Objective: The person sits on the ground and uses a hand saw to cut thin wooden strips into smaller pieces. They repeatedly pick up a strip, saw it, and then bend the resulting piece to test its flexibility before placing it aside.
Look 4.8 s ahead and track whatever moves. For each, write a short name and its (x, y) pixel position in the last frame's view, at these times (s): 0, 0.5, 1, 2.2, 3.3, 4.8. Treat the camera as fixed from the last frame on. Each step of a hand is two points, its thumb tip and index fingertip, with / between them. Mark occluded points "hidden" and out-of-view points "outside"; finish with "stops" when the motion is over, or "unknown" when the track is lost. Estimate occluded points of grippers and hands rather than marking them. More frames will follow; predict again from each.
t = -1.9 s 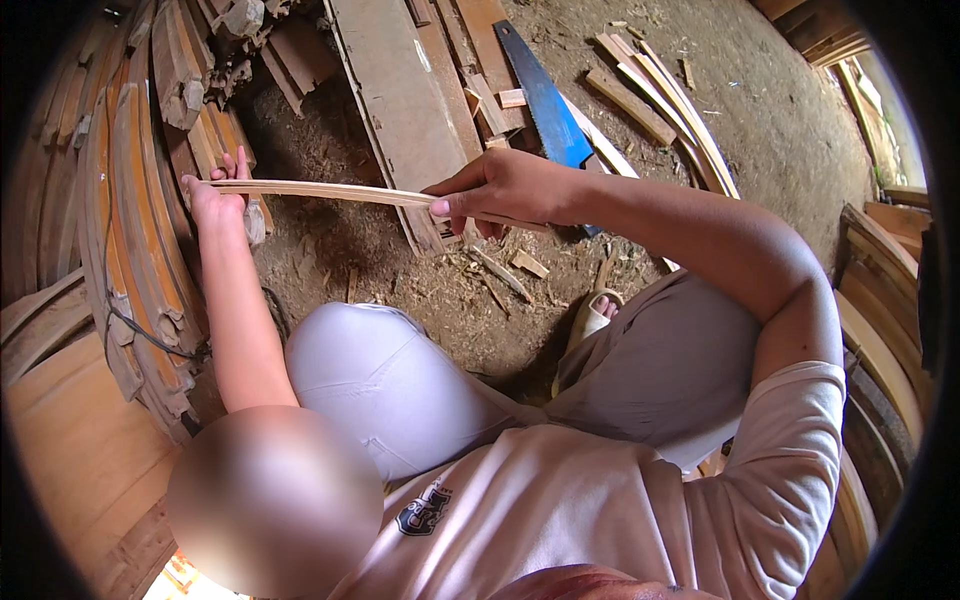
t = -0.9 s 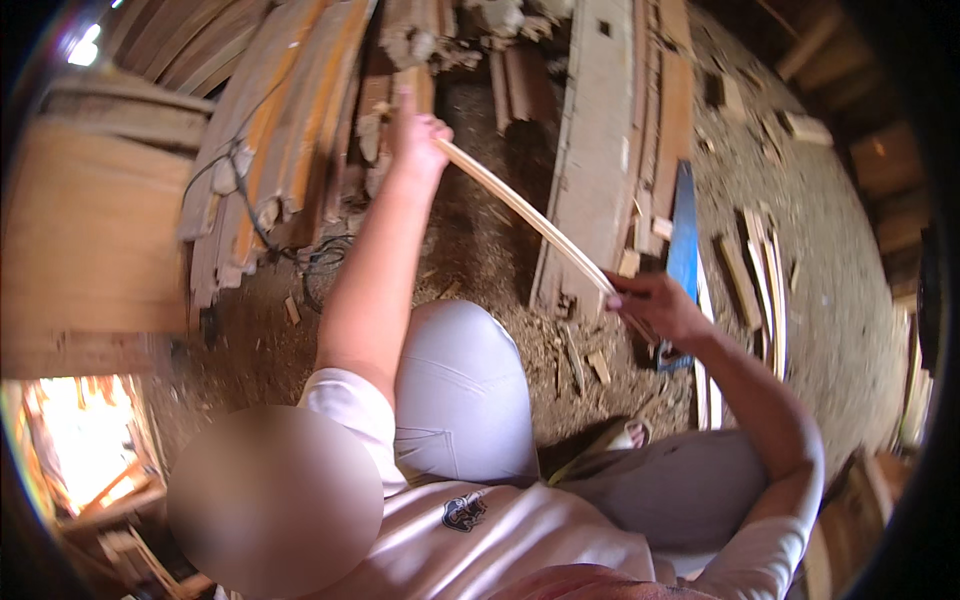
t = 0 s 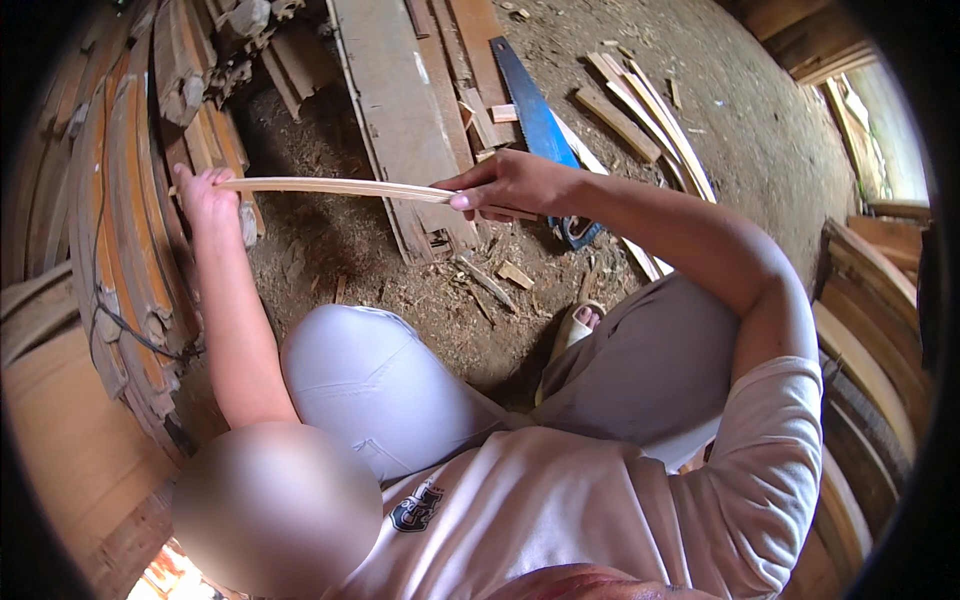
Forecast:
blue-bladed hand saw: (542, 132) (542, 132) (542, 132) (542, 132) (560, 154) (515, 94)
curved tan wooden strip: (363, 190) (360, 196) (307, 157) (389, 160) (389, 168) (392, 170)
thin pale wooden strip: (363, 184) (361, 191) (309, 147) (393, 156) (395, 165) (395, 168)
left hand: (173, 165)/(204, 165) (179, 171)/(203, 179) (127, 88)/(165, 122) (488, 102)/(472, 97) (477, 139)/(467, 128) (474, 129)/(463, 123)
right hand: (453, 206)/(441, 197) (447, 210)/(437, 203) (460, 229)/(458, 184) (592, 247)/(609, 248) (590, 242)/(601, 232) (569, 131)/(568, 107)

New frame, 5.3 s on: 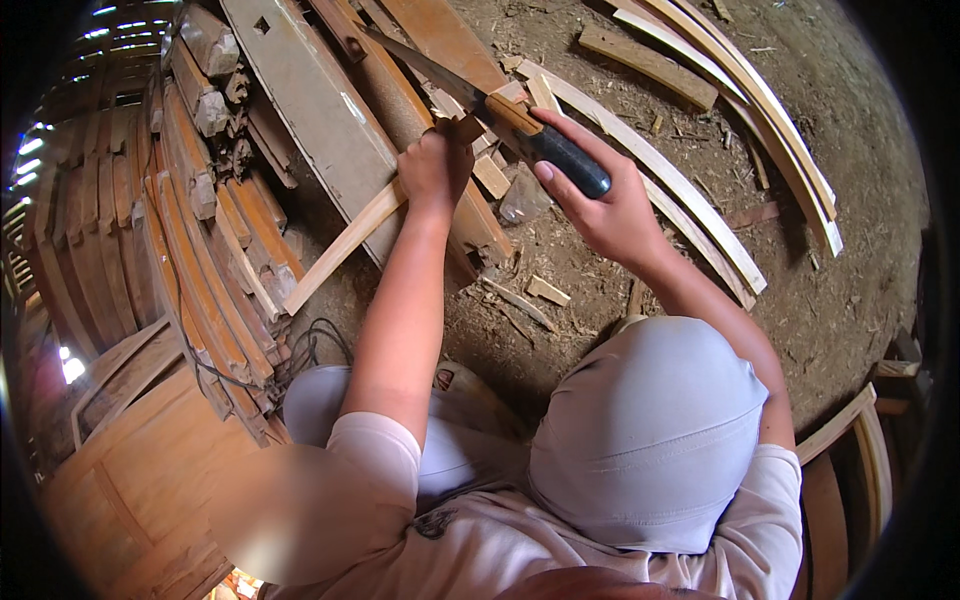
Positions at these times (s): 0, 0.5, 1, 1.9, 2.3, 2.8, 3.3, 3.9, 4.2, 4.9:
blue-bladed hand saw: (483, 105) (541, 143) (656, 144) (523, 131) (524, 139) (595, 183) (562, 188) stops
curved tan wooden strip: (375, 213) (377, 214) (372, 220) (369, 216) (372, 220) (374, 225) (398, 230) (334, 233) (129, 331) (324, 253)
thin pale wooden strip: (379, 208) (381, 209) (377, 215) (373, 212) (374, 216) (377, 222) (399, 244) (503, 233) (758, 95) (692, 60)
left hand: (456, 139)/(450, 136) (451, 129)/(437, 128) (449, 117)/(429, 128) (458, 129)/(438, 131) (460, 120)/(440, 125) (462, 139)/(440, 133) (491, 196)/(506, 148) (481, 225)/(438, 192) (175, 261)/(147, 252) (356, 253)/(326, 240)
right hand: (536, 171)/(537, 118) (628, 212)/(619, 149) (768, 273)/(764, 208) (598, 210)/(588, 144) (593, 225)/(583, 150) (686, 260)/(679, 225) (609, 239)/(607, 220) (665, 198)/(655, 197) (829, 227)/(821, 219) (695, 217)/(710, 201)

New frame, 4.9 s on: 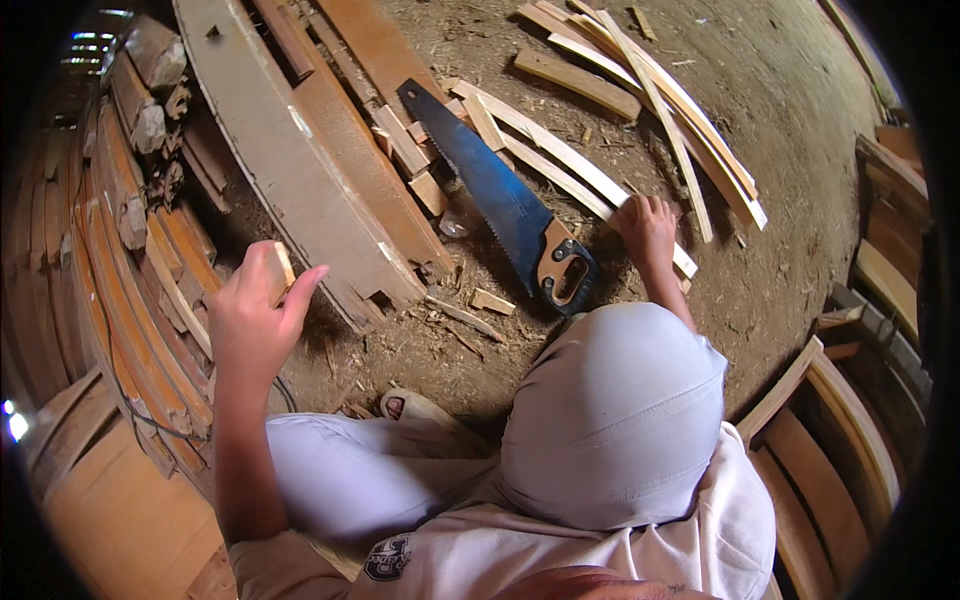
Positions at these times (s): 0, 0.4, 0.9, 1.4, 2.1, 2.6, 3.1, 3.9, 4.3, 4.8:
curved tan wooden strip: (279, 267) (169, 244) (261, 245) (300, 241) (281, 255) (246, 248) (269, 255) (287, 266) (274, 265) (267, 255)
thin pale wooden strip: (578, 162) (591, 38) (199, 221) (303, 227) (293, 242) (237, 247) (274, 245) (291, 250) (278, 250) (275, 240)
left hand: (313, 266)/(280, 253) (200, 231)/(187, 246) (93, 203)/(134, 186) (158, 213)/(194, 190) (134, 240)/(162, 225) (143, 204)/(148, 212) (128, 234)/(157, 214) (125, 249)/(147, 243) (125, 251)/(146, 246) (115, 247)/(137, 239)
right hand: (623, 216)/(635, 200) (644, 155)/(657, 150) (225, 219)/(252, 207) (265, 275)/(296, 261) (260, 299)/(298, 288) (291, 268)/(306, 261) (279, 272)/(300, 265) (257, 301)/(291, 305) (260, 295)/(293, 304) (268, 293)/(283, 285)

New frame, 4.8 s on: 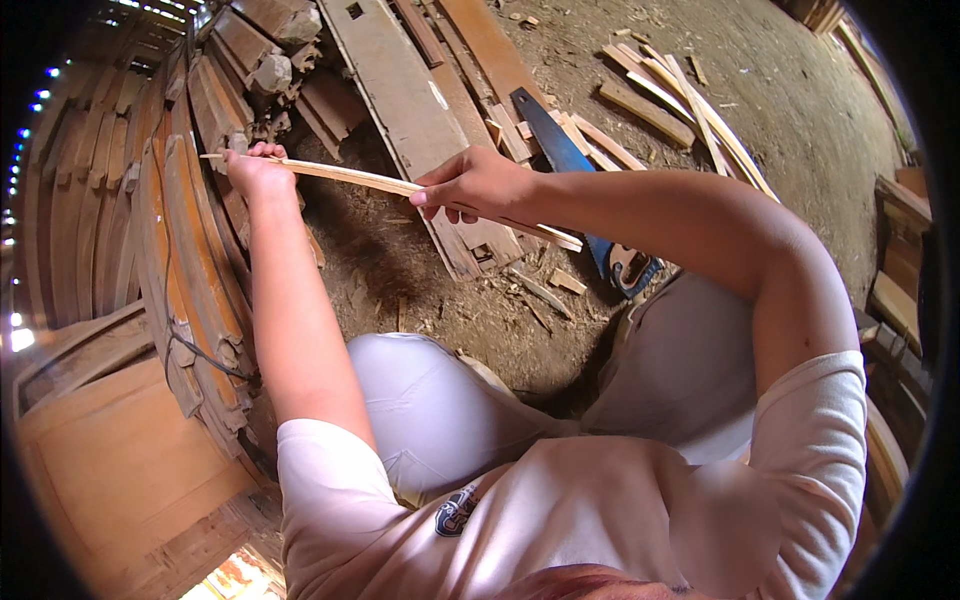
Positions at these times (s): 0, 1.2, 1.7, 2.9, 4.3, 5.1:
blue-bladed hand saw: (570, 162) (582, 193) (596, 202) (525, 106) (632, 158) (540, 115)
curved tan wooden strip: (393, 189) (385, 210) (411, 210) (414, 198) (413, 198) (421, 193)
thin pale wooden strip: (396, 183) (410, 186) (432, 195) (424, 192) (414, 195) (422, 190)
left hand: (220, 155)/(249, 153) (478, 126)/(459, 118) (502, 146)/(488, 138) (497, 134)/(489, 142) (500, 146)/(486, 137) (505, 137)/(493, 136)
right hand: (414, 201)/(416, 207) (634, 264)/(654, 250) (649, 271)/(657, 263) (570, 139)/(573, 109) (695, 219)/(691, 195) (596, 166)/(591, 130)

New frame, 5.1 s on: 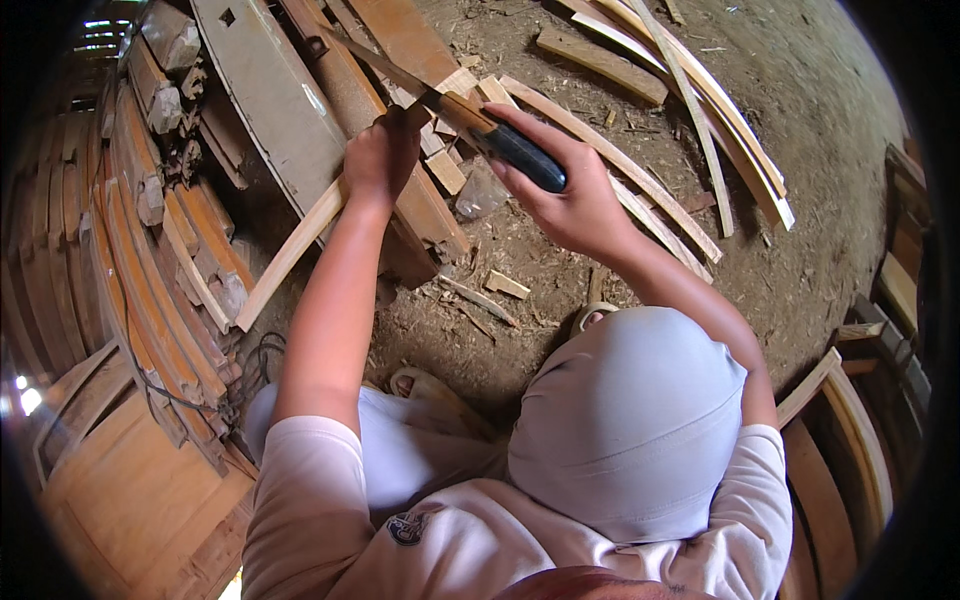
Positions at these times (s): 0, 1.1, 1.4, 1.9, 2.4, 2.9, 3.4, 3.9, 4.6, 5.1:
blue-bladed hand saw: (435, 99) (442, 105) (490, 140) (636, 159) (557, 204) stops
curved tan wooden strip: (322, 213) (325, 224) (327, 221) (326, 238) (331, 256) (357, 234) (77, 271) (294, 265) (247, 316) (233, 322)
thin pale wooden strip: (339, 195) (346, 199) (349, 194) (342, 201) (349, 234) (485, 225) (702, 94) (604, 75) stops
thin pinkish wooden strip: (622, 162) (622, 162) (622, 162) (622, 162) (622, 162) (622, 162) (622, 162) (622, 162) (636, 78) (357, 54)
left hand: (412, 125)/(399, 125) (410, 120)/(404, 126) (409, 119)/(397, 122) (413, 109)/(388, 114) (431, 185)/(426, 129) (507, 189)/(468, 155) (123, 249)/(93, 241) (335, 279)/(292, 243) (330, 246)/(300, 229) (289, 210)/(268, 190)
right hand: (499, 172)/(492, 116) (505, 182)/(498, 119) (578, 233)/(572, 165) (718, 308)/(714, 264) (617, 270)/(638, 244) (691, 184)/(659, 200) (796, 216)/(783, 217) (671, 211)/(675, 189) (710, 175)/(709, 164) (625, 85)/(626, 85)

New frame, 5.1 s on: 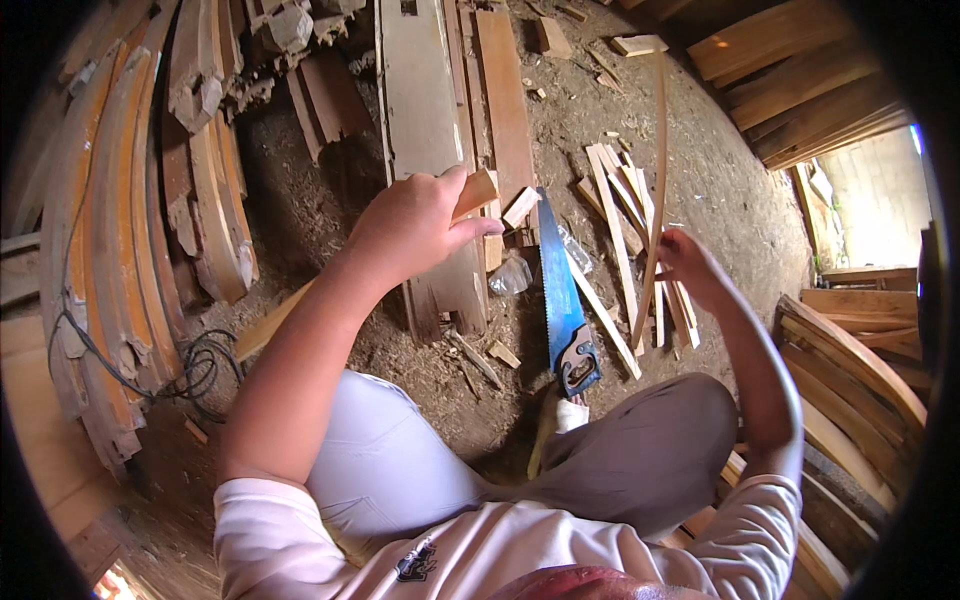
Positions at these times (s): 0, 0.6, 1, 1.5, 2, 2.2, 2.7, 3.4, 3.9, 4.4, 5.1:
curved tan wooden strip: (315, 292) (408, 254) (447, 300) (503, 326) (475, 278) (496, 269) (514, 303) (449, 208) (426, 201) (408, 193) (398, 164)
thin pinkish wooden strip: (658, 202) (527, 288) (515, 387) (630, 257) (559, 271) (558, 289) (520, 304) (436, 190) (408, 183) (389, 175) (373, 145)
left hand: (497, 227)/(452, 195) (556, 267)/(548, 222) (597, 291)/(599, 277) (626, 277)/(572, 243) (601, 103)/(542, 137) (626, 88)/(579, 118) (639, 112)/(607, 142) outside outside/(273, 21) (202, 29)/(228, 52) (135, 83)/(171, 85)
right hand: (657, 247)/(652, 245) (609, 287)/(608, 259) (631, 303)/(606, 276) (747, 210)/(683, 183) (643, 177)/(631, 171) (605, 185)/(604, 194) (588, 184)/(578, 169) (541, 340)/(520, 306) (527, 307)/(513, 299) (533, 298)/(513, 273) (591, 227)/(551, 220)

